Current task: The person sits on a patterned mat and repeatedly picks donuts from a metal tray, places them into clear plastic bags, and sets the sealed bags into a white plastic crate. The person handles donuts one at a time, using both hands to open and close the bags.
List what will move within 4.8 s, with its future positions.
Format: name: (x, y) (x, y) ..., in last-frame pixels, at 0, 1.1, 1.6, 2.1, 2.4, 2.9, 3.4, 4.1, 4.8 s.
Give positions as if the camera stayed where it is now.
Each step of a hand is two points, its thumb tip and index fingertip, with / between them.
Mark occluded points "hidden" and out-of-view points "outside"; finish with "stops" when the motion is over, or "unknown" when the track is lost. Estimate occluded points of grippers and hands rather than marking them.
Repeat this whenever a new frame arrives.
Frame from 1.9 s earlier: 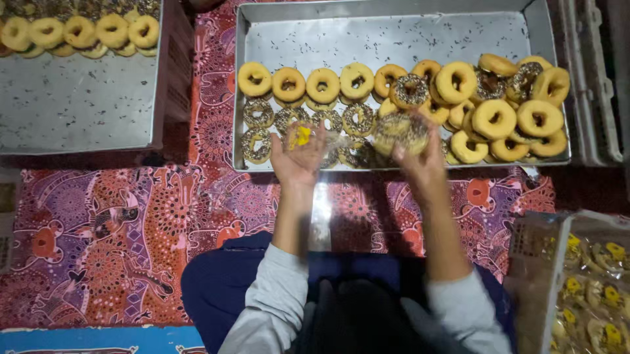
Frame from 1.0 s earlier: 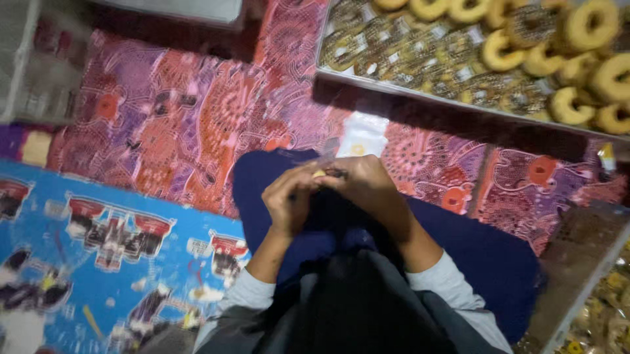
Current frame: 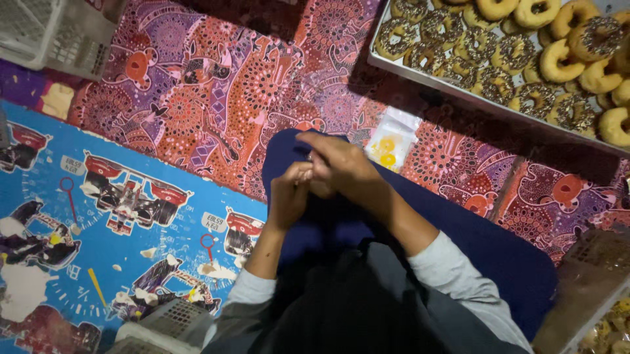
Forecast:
chocolate sprinkle donut: (315, 179) (297, 194) (383, 172) (455, 168) (449, 170) stops
chocolate sprinkle donut: (598, 39) (598, 39) (598, 39) (598, 39) (598, 39) (598, 39) (603, 31) (483, 71) (324, 177)
clear bag with yellow logo: (315, 175) (298, 192) (383, 170) (455, 168) (449, 170) stops
clear bag with yellow logo: hidden hidden hidden (390, 141) (407, 135) (452, 113) (438, 58) (482, 54) (325, 171)
left hand: (310, 170)/(314, 167) (274, 179)/(277, 180) (367, 162)/(367, 153) (391, 147)/(394, 142) (407, 128)/(402, 104) (450, 114)/(447, 90) (402, 40)/(433, 44) (456, 92)/(451, 63) (305, 160)/(314, 163)
right hand: (321, 156)/(314, 129) (307, 171)/(309, 171) (389, 166)/(390, 160) (425, 147)/(445, 135) (428, 139)/(427, 134) (448, 146)/(451, 125) (571, 37)/outside (465, 95)/(503, 58) (341, 168)/(333, 164)

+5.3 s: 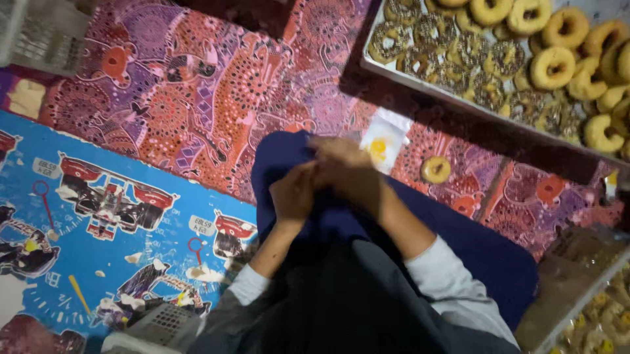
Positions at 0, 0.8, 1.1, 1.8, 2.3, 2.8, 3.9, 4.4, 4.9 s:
chocolate sprinkle donut: (320, 175) (294, 203) (298, 198) (431, 187) hidden hidden hidden (425, 185) (425, 185)
chocolate sprinkle donut: (553, 68) (553, 68) (553, 68) (553, 68) (553, 68) (553, 68) (463, 118) (375, 152) (309, 193)
clear bag with yellow logo: (320, 172) (290, 205) (291, 199) (424, 191) hidden hidden hidden (425, 185) (425, 185)
clear bag with yellow logo: hidden hidden hidden (389, 156) (405, 151) (430, 136) (451, 108) (369, 150) (310, 185)
left hand: (308, 171)/(311, 165) (273, 189)/(277, 189) (291, 188)/(290, 195) (387, 147)/(391, 145) (401, 140)/(400, 120) (435, 108)/(435, 95) (464, 122)/(460, 105) (389, 197)/(391, 176) (297, 171)/(299, 164)
right hand: (329, 156)/(325, 135) (306, 179)/(305, 179) (324, 191)/(330, 190) (454, 168)/(472, 161) (437, 147)/(443, 137) (448, 151)/(442, 141) (450, 143)/(489, 110) (386, 172)/(389, 141) (314, 187)/(313, 180)

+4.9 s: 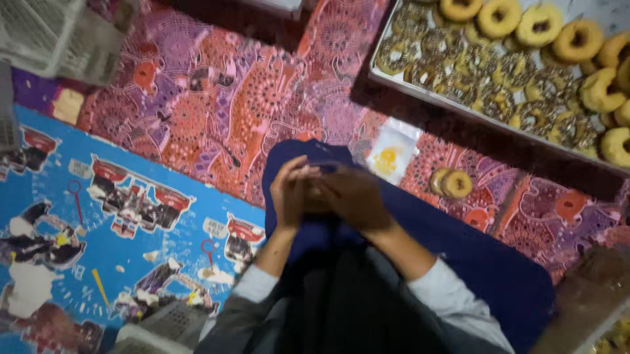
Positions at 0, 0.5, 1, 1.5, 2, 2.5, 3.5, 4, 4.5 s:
chocolate sprinkle donut: (315, 192) (315, 183) (312, 187) (390, 178) (454, 172) (463, 176) stops
chocolate sprinkle donut: outside outside outside outside outside outside (562, 153) (514, 100) (490, 139)
clear bag with yellow logo: (317, 185) (315, 176) (311, 184) (389, 177) (453, 172) (463, 176) stops
clear bag with yellow logo: hidden hidden hidden hidden (396, 149) (447, 139) (496, 87) (518, 78) (494, 133)
left hand: (304, 171)/(306, 164) (299, 166)/(303, 159) (288, 172)/(292, 172) (371, 182)/(370, 170) (397, 145)/(399, 144) (429, 124)/(427, 114) (470, 62)/(497, 68) (494, 68)/(532, 70) (541, 168)/(545, 144)
right hand: (319, 186)/(318, 179) (346, 160)/(344, 147) (327, 166)/(323, 165) (408, 176)/(405, 177) (471, 163)/(485, 160) (469, 155)/(484, 137) (554, 160)/(585, 130) (510, 133)/(566, 98) (454, 160)/(493, 120)

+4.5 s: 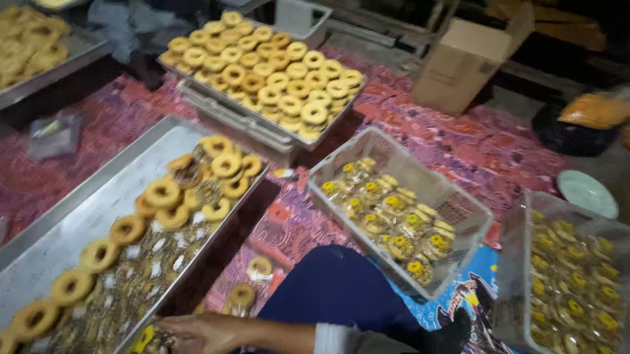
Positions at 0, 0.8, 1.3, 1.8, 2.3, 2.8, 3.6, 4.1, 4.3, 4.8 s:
chocolate sprinkle donut: (242, 294) (242, 294) (242, 294) (242, 294) (242, 294) (255, 275) (279, 263) (215, 302) (214, 311) (223, 309)
chocolate sprinkle donut: (157, 341) outside outside outside (256, 292) (244, 278) (264, 270) (225, 293) (225, 300) (234, 299)
clear bag with yellow logo: (242, 294) (242, 294) (242, 294) (242, 294) (242, 294) (255, 275) (279, 263) (215, 302) (214, 311) (223, 309)
clear bag with yellow logo: (152, 339) outside outside outside (250, 292) (239, 274) (262, 266) (223, 289) (222, 296) (230, 294)
left hand: (183, 320)/(166, 312) outside outside outside (250, 293)/(239, 298) (256, 281)/(242, 273) (256, 266)/(270, 256) (212, 297)/(235, 278) (216, 300)/(239, 283) (201, 317)/(224, 292)
right hand: outside/(158, 320) outside outside outside (261, 281)/(259, 276) (281, 253)/(279, 251) (314, 223)/(313, 238) (256, 270)/(260, 272) (245, 259)/(241, 250) (241, 284)/(242, 278)

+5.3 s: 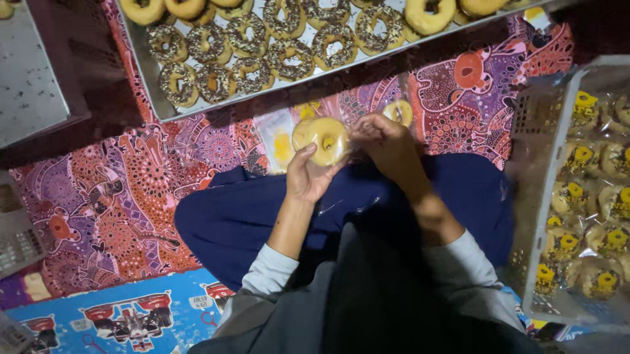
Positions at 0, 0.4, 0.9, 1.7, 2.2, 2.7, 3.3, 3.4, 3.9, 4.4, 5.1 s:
chocolate sprinkle donut: (398, 114) (398, 114) (398, 114) (398, 114) (398, 114) (398, 114) (398, 114) (398, 114) (405, 106) (359, 149) outside
chocolate sprinkle donut: (311, 138) (334, 137) (314, 141) (349, 151) (365, 180) (466, 151) hidden hidden hidden hidden hidden
chocolate sprinkle donut: (334, 140) (334, 140) (334, 140) (334, 140) (334, 140) (334, 140) (339, 134) (339, 132) (341, 136) (358, 139) outside
chocolate sprinkle donut: (326, 142) (313, 140) (320, 142) (359, 168) (365, 170) (473, 151) outside stops
clear bag with yellow logo: (398, 114) (398, 114) (398, 114) (398, 114) (398, 114) (398, 114) (398, 114) (398, 114) (405, 106) (359, 149) outside
clear bag with yellow logo: (311, 138) (334, 139) (314, 141) (349, 151) (365, 180) (466, 151) hidden hidden hidden hidden hidden
clear bag with yellow logo: (334, 140) (334, 140) (334, 140) (334, 140) (334, 140) (334, 140) (339, 134) (339, 132) (341, 136) (358, 139) outside
clear bag with yellow logo: (328, 143) (320, 143) (323, 144) (359, 167) (365, 170) (472, 152) outside stops
left hand: (312, 146)/(319, 122) (298, 144)/(308, 122) (301, 140)/(317, 124) (319, 139)/(364, 139) (350, 158)/(364, 147) (405, 155)/(407, 139) (343, 146)/(343, 113) (340, 140)/(332, 109) (333, 129)/(340, 117) (352, 134)/(351, 117) (310, 145)/(306, 123)
right hand: (352, 137)/(354, 129) (366, 132)/(364, 137) (367, 147)/(361, 145) (366, 180)/(368, 131) (386, 201)/(380, 159) (463, 167)/(497, 127) outside (618, 114)/outside (401, 106)/(408, 95) (406, 131)/(433, 91) outside

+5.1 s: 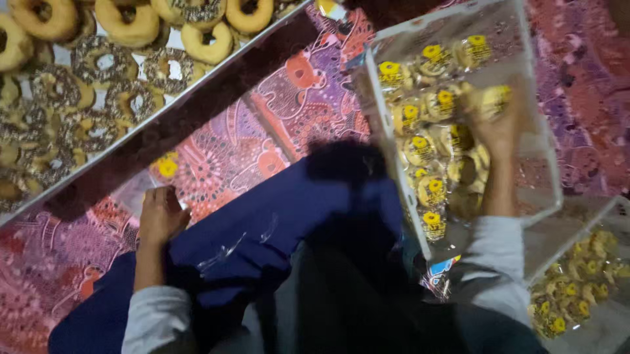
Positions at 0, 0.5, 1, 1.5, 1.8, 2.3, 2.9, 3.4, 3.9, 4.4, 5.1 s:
chocolate sprinkle donut: (197, 5) (197, 5) (197, 5) (197, 5) (197, 5) (197, 5) (197, 5) (197, 5) (197, 5) (197, 5) (125, 172)
clear bag with yellow logo: (168, 172) (164, 196) (164, 225) (169, 216) (149, 230) (209, 190) hidden hidden hidden hidden hidden
clear bag with yellow logo: hidden hidden hidden hidden hidden hidden (172, 204) (141, 222) (116, 247) (109, 202) (61, 173)
left hand: (188, 205)/(173, 186) (166, 214)/(171, 203) (152, 226)/(149, 222) (141, 236)/(144, 232) (146, 237)/(107, 238) (154, 213)/(125, 214) (170, 198)/(161, 186) (141, 227)/(141, 222) (106, 231)/(86, 222) (98, 197)/(77, 179) (13, 185)/(24, 160)
right hand: (468, 105)/(519, 72) (271, 162)/(252, 135) (173, 235)/(170, 230) (167, 197)/(166, 198) (161, 211)/(160, 212) (237, 134)/(234, 117) (215, 170)/(215, 163) (196, 211)/(188, 199) (112, 229)/(90, 209) (135, 236)/(119, 227) (143, 187)/(118, 133)

